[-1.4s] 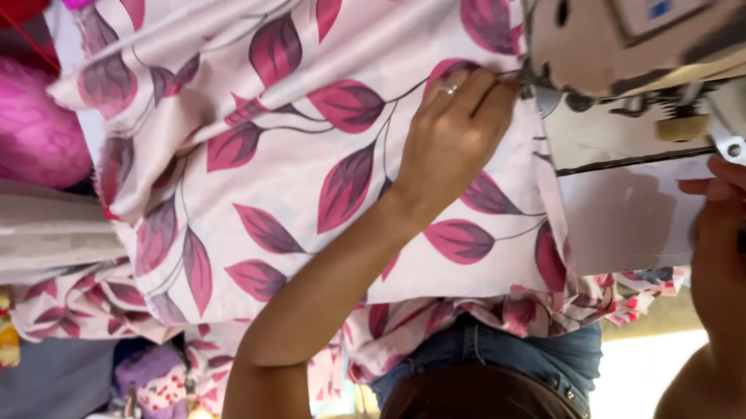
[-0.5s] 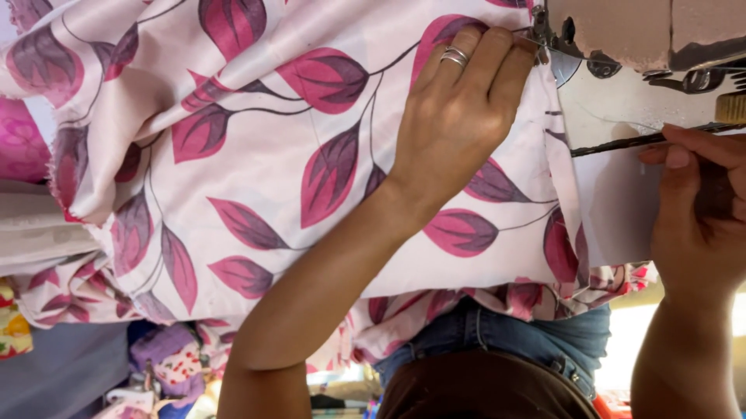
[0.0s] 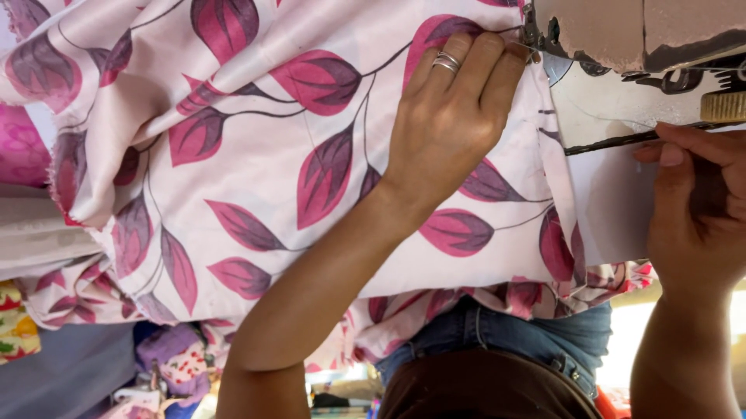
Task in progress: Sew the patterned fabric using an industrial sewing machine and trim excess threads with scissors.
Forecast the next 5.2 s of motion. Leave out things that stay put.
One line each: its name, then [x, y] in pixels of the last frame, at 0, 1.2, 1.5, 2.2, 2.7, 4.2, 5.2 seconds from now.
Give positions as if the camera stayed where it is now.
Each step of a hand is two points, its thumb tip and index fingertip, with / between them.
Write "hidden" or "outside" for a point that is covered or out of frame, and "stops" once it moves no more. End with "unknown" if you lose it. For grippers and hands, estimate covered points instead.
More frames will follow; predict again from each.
thin white sewing thread: [624, 121] [605, 118] hidden hidden hidden [503, 68] hidden
left hand: [505, 45]/[510, 59] [504, 40]/[513, 60] [520, 50]/[521, 65] [524, 57]/[508, 64] [515, 75]/[500, 77] [547, 64]/[524, 82] [539, 59]/[523, 78]
right hand: [676, 144]/[667, 130] [639, 126]/[635, 116] [569, 79]/[589, 51] [595, 108]/[603, 95] [571, 110]/[571, 84] [571, 96]/[606, 61] [556, 107]/[594, 56]

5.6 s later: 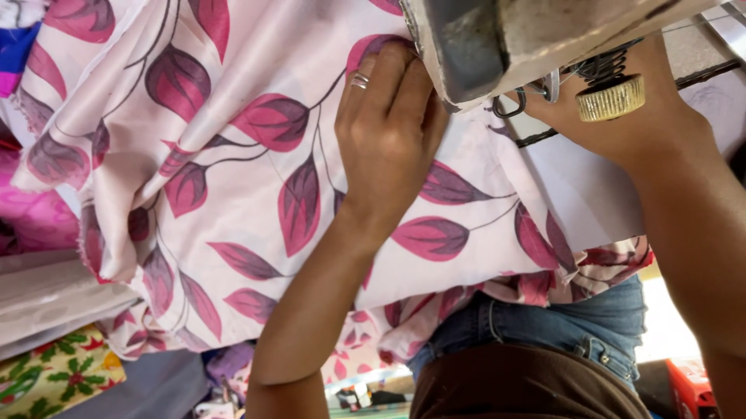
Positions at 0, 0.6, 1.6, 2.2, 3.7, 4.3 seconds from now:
left hand: [423, 72]/[425, 76] [436, 74]/[430, 81] [460, 73]/[435, 76] [450, 66]/[451, 83] [473, 63]/[430, 96] [470, 58]/[439, 64]
right hand: [536, 74]/[548, 47] [531, 69]/[548, 84] [523, 65]/[547, 69] [529, 59]/[536, 47] [511, 75]/[553, 89] [509, 82]/[561, 101]

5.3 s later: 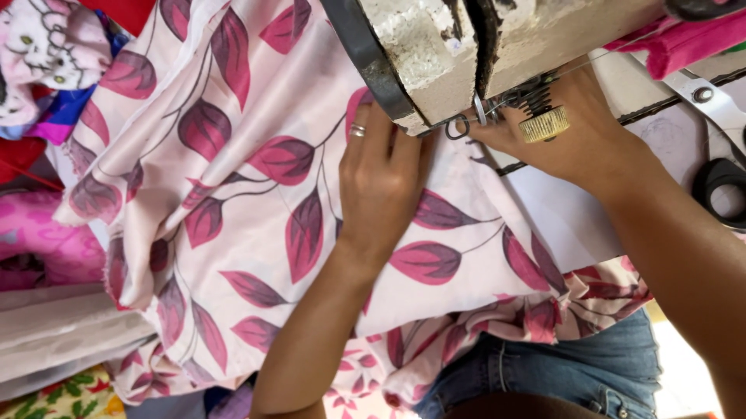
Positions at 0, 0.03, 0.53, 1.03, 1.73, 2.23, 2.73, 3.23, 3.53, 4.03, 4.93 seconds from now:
thin white sewing thread: hidden hidden hidden [445, 111] [417, 86] [419, 90] [421, 91] [421, 93] [422, 93] hidden hidden
left hand: [433, 119]/[410, 126] [430, 118]/[409, 133] [420, 123]/[422, 116] [423, 129]/[419, 123] [398, 125]/[402, 119] [383, 114]/[396, 123] [385, 113]/[398, 125] [394, 114]/[402, 123] [396, 113]/[402, 121] [397, 114]/[405, 126] [404, 118]/[406, 128]
right hand: [496, 109]/[482, 116] [491, 110]/[482, 112] [486, 108]/[501, 107] [528, 101]/[468, 106] [498, 69]/[543, 99] [480, 78]/[511, 105] [550, 76]/[509, 53] [520, 74]/[488, 57] [501, 88]/[487, 74] [484, 87]/[450, 77] [491, 87]/[441, 82]

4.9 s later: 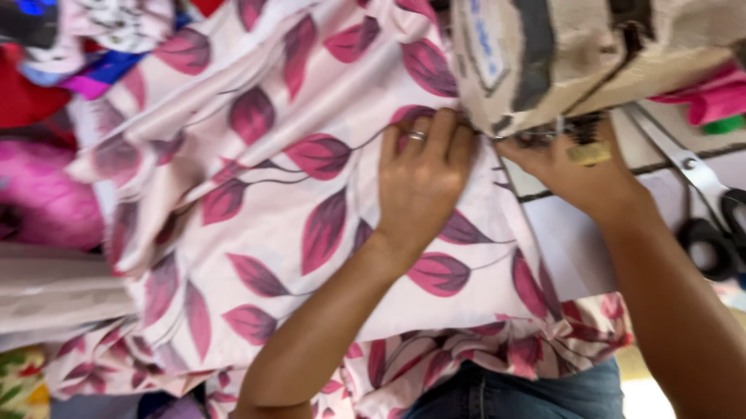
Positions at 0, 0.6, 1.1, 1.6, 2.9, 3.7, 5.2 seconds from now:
left hand: [462, 128]/[461, 137] [449, 121]/[456, 138] [458, 129]/[461, 138] [460, 123]/[458, 138] [450, 117]/[454, 134] [471, 123]/[462, 121] [474, 123]/[481, 117]
right hand: [530, 122]/[487, 109] [510, 126]/[509, 119] [508, 129]/[497, 112] [523, 155]/[525, 139] [524, 128]/[496, 117] [545, 152]/[515, 128] [512, 119]/[508, 107]

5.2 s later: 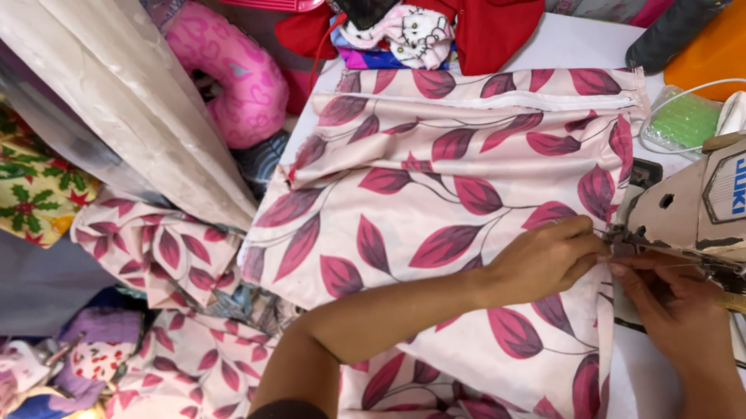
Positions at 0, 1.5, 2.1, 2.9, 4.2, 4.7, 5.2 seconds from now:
thin white sewing thread: [618, 258] [615, 255] [631, 267] [597, 251] [573, 233] [576, 234] [567, 234]
left hand: [601, 254]/[605, 254] [595, 257]/[599, 254] [559, 275]/[578, 277] [588, 250]/[596, 248] [589, 245]/[589, 240] stops
right hand: [622, 270]/[622, 260] [628, 268]/[632, 263] [640, 265]/[645, 266] [640, 289]/[611, 269] [635, 295]/[619, 264] [638, 291]/[620, 261] [620, 305]/[607, 279]

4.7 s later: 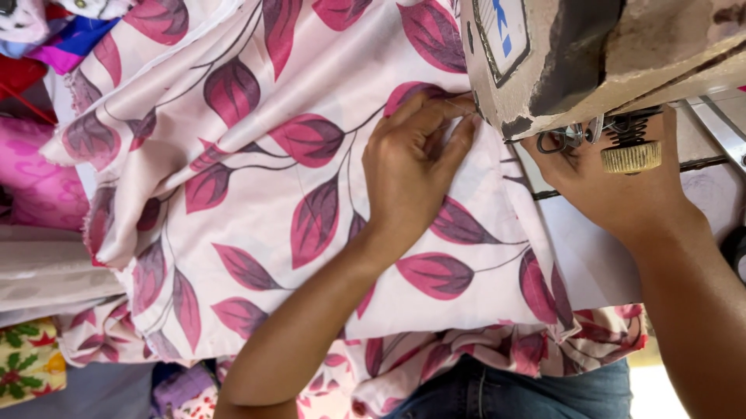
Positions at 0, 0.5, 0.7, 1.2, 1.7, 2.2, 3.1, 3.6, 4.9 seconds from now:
left hand: [474, 120]/[474, 111] [470, 123]/[471, 113] [471, 125]/[473, 116] [473, 129]/[474, 118] [475, 128]/[471, 121] [475, 129]/[472, 121] [462, 139]/[447, 161] [467, 147]/[458, 157] [472, 133]/[470, 124]
right hand: [581, 114]/[541, 92] [573, 136]/[544, 115] [626, 140]/[550, 135] [616, 141]/[565, 135] [589, 153]/[546, 131] [592, 158]/[543, 142] [532, 158]/[561, 176] [536, 158]/[572, 182] [517, 133]/[505, 105]

